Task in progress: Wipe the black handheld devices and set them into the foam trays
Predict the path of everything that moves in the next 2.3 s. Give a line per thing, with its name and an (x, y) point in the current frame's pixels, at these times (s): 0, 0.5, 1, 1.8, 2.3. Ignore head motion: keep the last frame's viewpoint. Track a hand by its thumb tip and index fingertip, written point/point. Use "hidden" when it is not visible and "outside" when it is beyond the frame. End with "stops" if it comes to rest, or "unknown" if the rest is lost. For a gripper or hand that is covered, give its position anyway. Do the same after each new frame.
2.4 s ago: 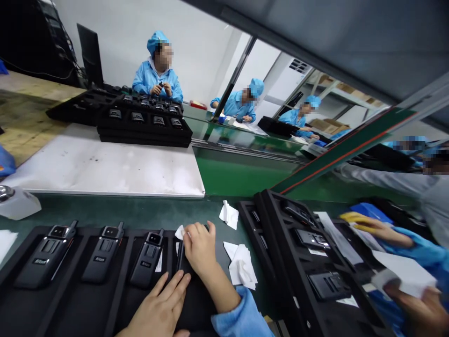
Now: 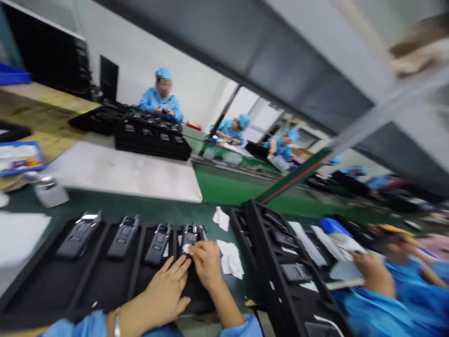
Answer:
small white wipe: (187, 249) (151, 257) (150, 259) (115, 241) (119, 244)
left hand: (186, 299)/(190, 275) (152, 300)/(156, 274) (156, 300)/(156, 276) (111, 294)/(118, 269) (111, 293)/(119, 270)
right hand: (197, 250)/(189, 249) (158, 252)/(150, 252) (160, 254)/(152, 253) (123, 246)/(113, 247) (127, 248)/(118, 248)

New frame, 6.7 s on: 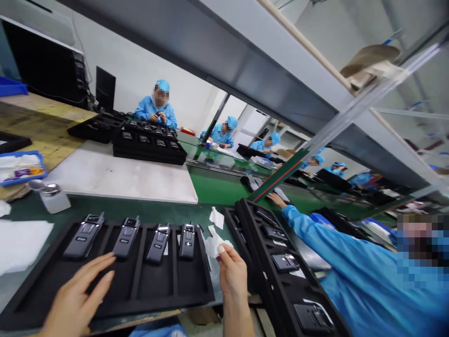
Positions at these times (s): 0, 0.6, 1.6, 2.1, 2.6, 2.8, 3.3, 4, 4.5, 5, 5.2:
black handheld radio: (84, 238) (84, 238) (84, 238) (84, 238) (84, 238) (84, 238) (84, 238) (75, 251) (66, 263) (67, 270) (65, 264)
white cloth wipe: (215, 244) (143, 275) (129, 265) (113, 270) (87, 228) (67, 198) (48, 196) (125, 211) (56, 247) (50, 255) (73, 247)
right hand: (219, 246)/(217, 245) (153, 266)/(156, 265) (129, 272)/(124, 272) (117, 265)/(115, 266) (92, 230)/(85, 229) (73, 197)/(67, 196) (58, 197)/(42, 200) (129, 211)/(126, 210) (79, 243)/(51, 249) (69, 248)/(51, 256) (87, 242)/(70, 250)

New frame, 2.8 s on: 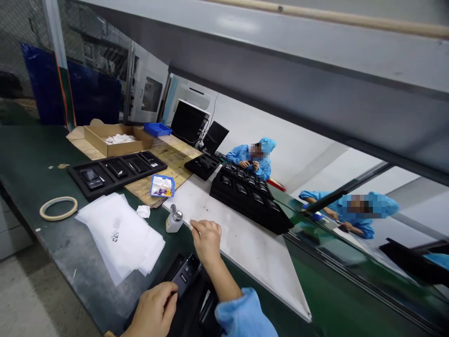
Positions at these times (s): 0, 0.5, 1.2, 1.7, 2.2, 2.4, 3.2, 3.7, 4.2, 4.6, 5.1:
black handheld radio: (186, 275) (186, 275) (183, 288) (181, 300) (183, 312) (183, 303) (190, 273) stops
black handheld radio: (218, 306) (218, 306) (218, 306) hidden hidden hidden (234, 303) outside (228, 304) stops
white cloth wipe: (189, 226) (178, 215) (233, 274) (190, 287) (188, 294) (199, 296) outside outside outside outside outside
left hand: (172, 295)/(177, 293) (171, 296)/(177, 298) (198, 269)/(202, 237) (179, 313)/(176, 267) (181, 314)/(182, 278) (181, 313)/(181, 275) (235, 312)/(236, 269) outside/(228, 311) (234, 313)/(235, 272) outside/(270, 294) outside
right hand: (194, 228)/(189, 224) (183, 220)/(173, 216) (240, 278)/(232, 272) (204, 295)/(189, 288) (202, 299)/(189, 297) (211, 300)/(197, 298) outside outside outside outside outside

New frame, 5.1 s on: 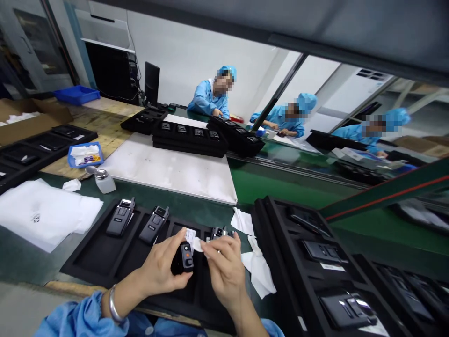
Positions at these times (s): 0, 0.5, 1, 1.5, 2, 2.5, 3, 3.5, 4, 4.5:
black handheld radio: (185, 257) (182, 270) (187, 271) (189, 234) (184, 237) stops
black handheld radio: (218, 235) (218, 235) (218, 235) (218, 235) (220, 251) (226, 272) (225, 285) (219, 243) stops
white cloth wipe: (198, 244) (186, 250) (211, 255) (226, 264) (240, 281) (244, 266) (235, 275) (251, 283) (228, 237) (230, 230)
left hand: (185, 265)/(183, 228) (182, 272)/(180, 241) (186, 273)/(184, 248) (194, 237)/(187, 206) (231, 239)/(223, 208) (224, 282)/(231, 241) (221, 287)/(232, 255) (227, 234)/(217, 206) (219, 302)/(225, 274) (216, 296)/(222, 271)
right hand: (213, 253)/(201, 245) (200, 258)/(183, 255) (225, 261)/(212, 257) (236, 274)/(228, 265) (247, 294)/(243, 282) (262, 282)/(248, 268) (256, 286)/(235, 274) (266, 298)/(253, 282) (240, 246)/(229, 237) (238, 236)/(225, 231)

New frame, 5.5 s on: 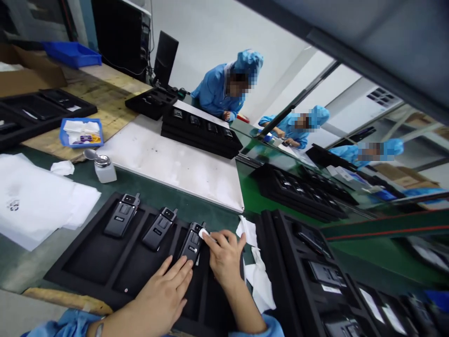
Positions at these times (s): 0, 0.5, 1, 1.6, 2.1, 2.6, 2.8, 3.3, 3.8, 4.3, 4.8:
white cloth wipe: (203, 233) (195, 224) (172, 210) (163, 209) (230, 242) (214, 236) (192, 218) (120, 197) (128, 201) (121, 217) (118, 222)
left hand: (177, 292)/(193, 271) (176, 290)/(192, 272) (146, 274)/(158, 253) (143, 272)/(157, 251) (146, 273)/(157, 252) (146, 271)/(157, 254) (135, 272)/(151, 257) (113, 264)/(121, 236) (113, 263)/(122, 237) (115, 263)/(121, 236) (117, 264)/(120, 237)
right hand: (208, 238)/(198, 231) (205, 233)/(196, 226) (181, 215)/(171, 212) (170, 215)/(162, 211) (242, 251)/(230, 243) (225, 243)/(214, 236) (203, 222)/(192, 219) (130, 195)/(118, 197) (137, 199)/(126, 204) (134, 217)/(120, 214) (123, 231)/(116, 222)

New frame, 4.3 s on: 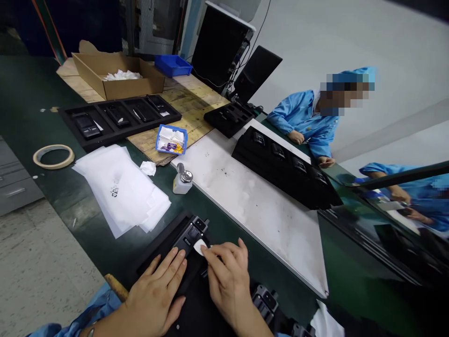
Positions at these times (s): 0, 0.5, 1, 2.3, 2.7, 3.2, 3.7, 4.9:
white cloth wipe: (200, 247) (189, 245) (181, 238) (245, 306) (257, 317) outside outside outside
left hand: (176, 289)/(188, 262) (177, 291)/(187, 262) (178, 289)/(186, 261) (200, 325)/(216, 299) outside outside outside outside
right hand: (214, 255)/(201, 244) (193, 259)/(187, 244) (186, 251)/(182, 239) (258, 332)/(246, 307) outside/(258, 320) outside outside outside

